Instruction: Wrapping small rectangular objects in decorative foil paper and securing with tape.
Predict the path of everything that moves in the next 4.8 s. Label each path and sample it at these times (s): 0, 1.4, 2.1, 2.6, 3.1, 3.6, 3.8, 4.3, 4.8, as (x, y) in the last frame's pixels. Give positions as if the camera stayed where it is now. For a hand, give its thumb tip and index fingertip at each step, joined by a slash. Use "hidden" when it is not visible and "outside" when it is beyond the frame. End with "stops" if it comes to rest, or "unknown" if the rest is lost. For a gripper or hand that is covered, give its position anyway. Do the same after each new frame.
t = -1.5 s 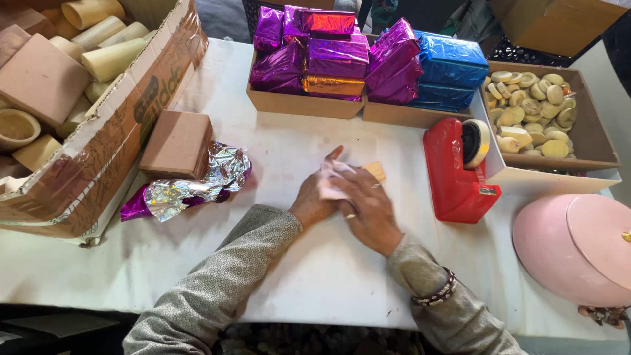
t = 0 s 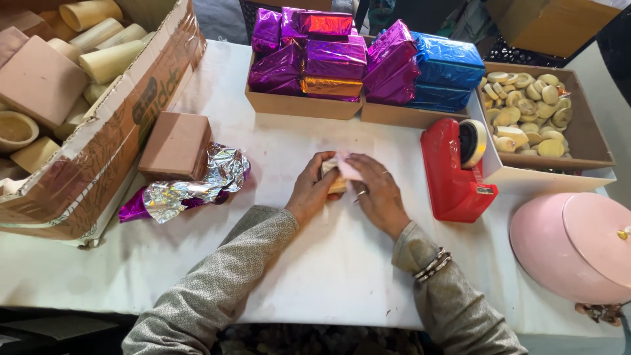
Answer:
pale pink cloth: (348, 168) (339, 184) (335, 181) (336, 183) (374, 164) (377, 162) (373, 166) (377, 161) (371, 162)
small cream two-hole box base: (336, 184) hidden hidden (374, 172) (354, 194) (357, 181) (351, 188) (354, 177) (350, 182)
cream striped box lid: (331, 173) hidden hidden (374, 167) (350, 180) (353, 169) (350, 181) (351, 169) (350, 174)
left hand: (339, 170)/(338, 157) (353, 201)/(339, 181) (350, 200)/(334, 188) (347, 198)/(340, 180) (351, 184)/(344, 170) (350, 203)/(355, 160) (352, 201)/(352, 171) (352, 193)/(342, 169) (350, 194)/(342, 172)
right hand: (354, 186)/(346, 162) (347, 198)/(335, 177) (353, 193)/(338, 171) (353, 191)/(344, 170) (385, 172)/(380, 153) (379, 170)/(375, 156) (384, 178)/(378, 155) (383, 176)/(377, 151) (372, 174)/(368, 156)

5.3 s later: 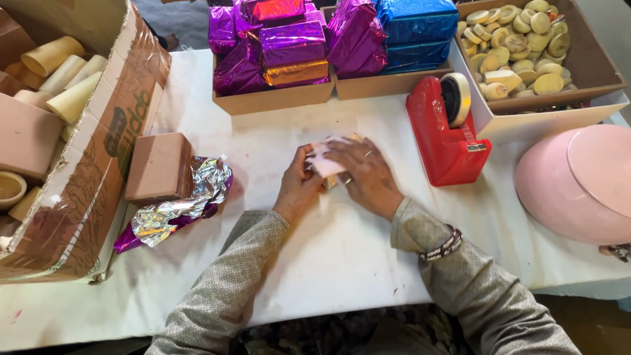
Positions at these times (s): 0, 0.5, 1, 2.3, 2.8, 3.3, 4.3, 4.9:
pale pink cloth: (326, 160) (338, 156) (366, 139) (384, 132) stops
small cream two-hole box base: (333, 179) (327, 174) (347, 173) (343, 177) (338, 181) (339, 179) (359, 169) (360, 169)
cream striped box lid: (330, 163) (326, 167) (343, 163) (340, 165) (338, 159) (342, 149) (333, 148) (333, 148)
left hand: (327, 171)/(321, 149) (344, 184)/(330, 160) (341, 181)/(333, 158) (329, 184)/(329, 144) (333, 180)/(322, 134) (336, 180)/(320, 137) (327, 175)/(323, 177) (333, 188)/(331, 185)
right hand: (340, 176)/(325, 155) (356, 164)/(347, 142) (374, 146)/(370, 131) (350, 162)/(354, 147) (345, 166)/(353, 139) (343, 170)/(351, 140) (316, 215)/(313, 207) (313, 220)/(314, 204)

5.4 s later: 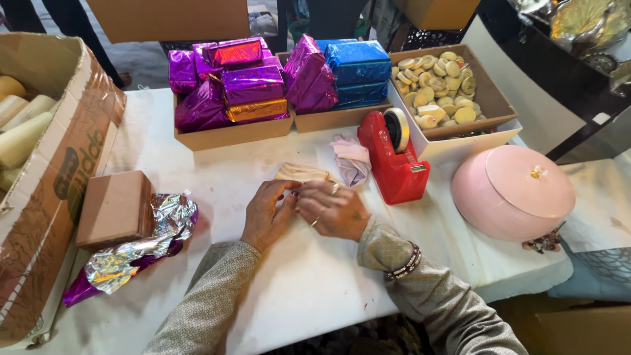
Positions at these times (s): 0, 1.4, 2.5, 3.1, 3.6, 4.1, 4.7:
small cream two-hole box base: (327, 185) (324, 203) (325, 203) (324, 203) (314, 202) (310, 202) (319, 200)
grey-beige round disc: hidden hidden hidden (348, 148) (321, 178) (312, 200) (313, 201)
left hand: (293, 196)/(295, 184) (307, 211)/(306, 201) (308, 213)/(307, 203) (308, 210)/(307, 196) (320, 217)/(311, 190) (320, 223)/(305, 172) (319, 224)/(305, 173)
right hand: (299, 208)/(301, 200) (427, 87)/(433, 89) (421, 97)/(433, 97) (351, 141)/(359, 138) (325, 183)/(327, 171) (316, 202)/(314, 188) (321, 183)/(318, 172)

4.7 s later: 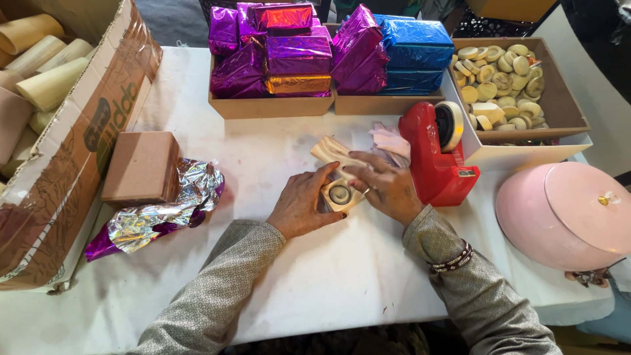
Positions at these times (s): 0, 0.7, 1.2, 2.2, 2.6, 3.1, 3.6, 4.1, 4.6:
small cream two-hole box base: (346, 193) (351, 189) (351, 190) (351, 189) (350, 188) (342, 195) (341, 196) (341, 196) (333, 189)
cream striped box lid: (335, 154) (335, 154) (335, 154) (335, 154) (360, 145) (342, 178) (342, 184) (341, 189) (329, 185)
left hand: (343, 219)/(335, 163) (342, 218)/(338, 167) (342, 219)/(337, 168) (342, 217)/(338, 168) (335, 213)/(333, 165) (335, 211)/(330, 163) (337, 209)/(328, 174) (340, 207)/(336, 175) (327, 195)/(338, 161)
right hand: (352, 177)/(351, 165) (369, 158)/(374, 148) (371, 158)/(369, 154) (372, 155)/(374, 152) (370, 157)/(371, 142) (354, 174)/(347, 163) (343, 198)/(344, 170) (342, 199)/(346, 174) (346, 191)/(343, 169)

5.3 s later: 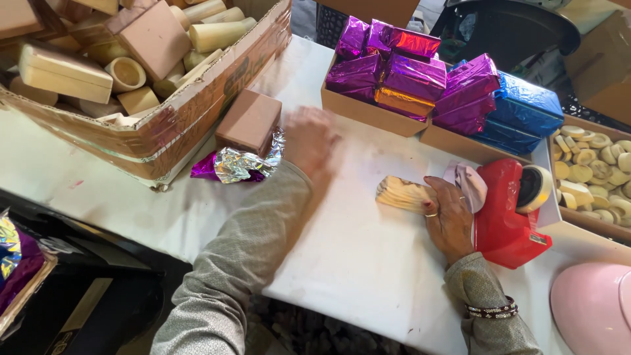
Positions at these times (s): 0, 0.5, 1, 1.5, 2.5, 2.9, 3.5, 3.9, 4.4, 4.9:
purple and silver foil sheet: (242, 165) (242, 165) (242, 165) (285, 160) (370, 165) (364, 160) (361, 148) (365, 146) (384, 133) (391, 171)
pinkish-brown rectangular block: (249, 122) (258, 111) (259, 112) (256, 116) (248, 130) stops
left hand: (341, 138)/(328, 119) (267, 135)/(259, 98) (269, 131)/(260, 100) (270, 133)/(265, 99) (345, 139)/(340, 108) (321, 112)/(322, 106) (266, 95)/(265, 98) (267, 92)/(257, 91) (269, 90)/(263, 93) (310, 113)/(317, 110)
right hand: (426, 198)/(427, 180) (425, 196)/(434, 180) (325, 186)/(321, 167) (323, 192)/(319, 186) (415, 183)/(411, 179) (412, 190)/(412, 185) (438, 184)/(438, 179) (448, 182)/(451, 176) (465, 187)/(472, 169) (469, 190)/(476, 171)

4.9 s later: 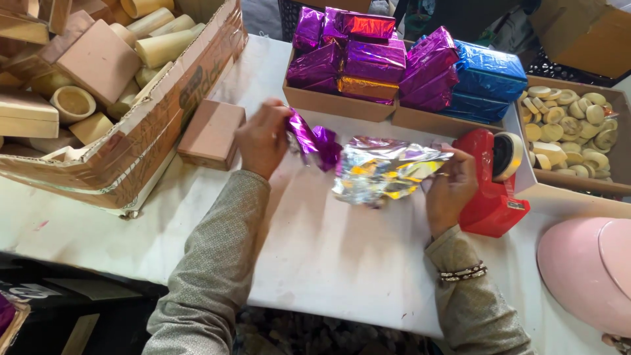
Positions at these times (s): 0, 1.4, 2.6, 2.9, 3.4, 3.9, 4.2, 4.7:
purple and silver foil sheet: (360, 163) (297, 169) (342, 144) (347, 131) (369, 137) (367, 138) stops
pinkish-brown rectangular block: (211, 134) (218, 133) (281, 140) (288, 149) (311, 160) (313, 164) (311, 162) (294, 151)
left hand: (276, 114)/(281, 110) (244, 141)/(226, 90) (301, 131)/(298, 130) (299, 137)/(268, 122) (321, 160)/(296, 121) (340, 178)/(336, 129) (342, 187)/(339, 148) (338, 168)/(326, 144)
right hand: (445, 171)/(448, 151) (360, 203)/(356, 198) (400, 174)/(401, 167) (403, 172)/(405, 166) (404, 173)/(408, 168) (397, 176)/(401, 169) stops

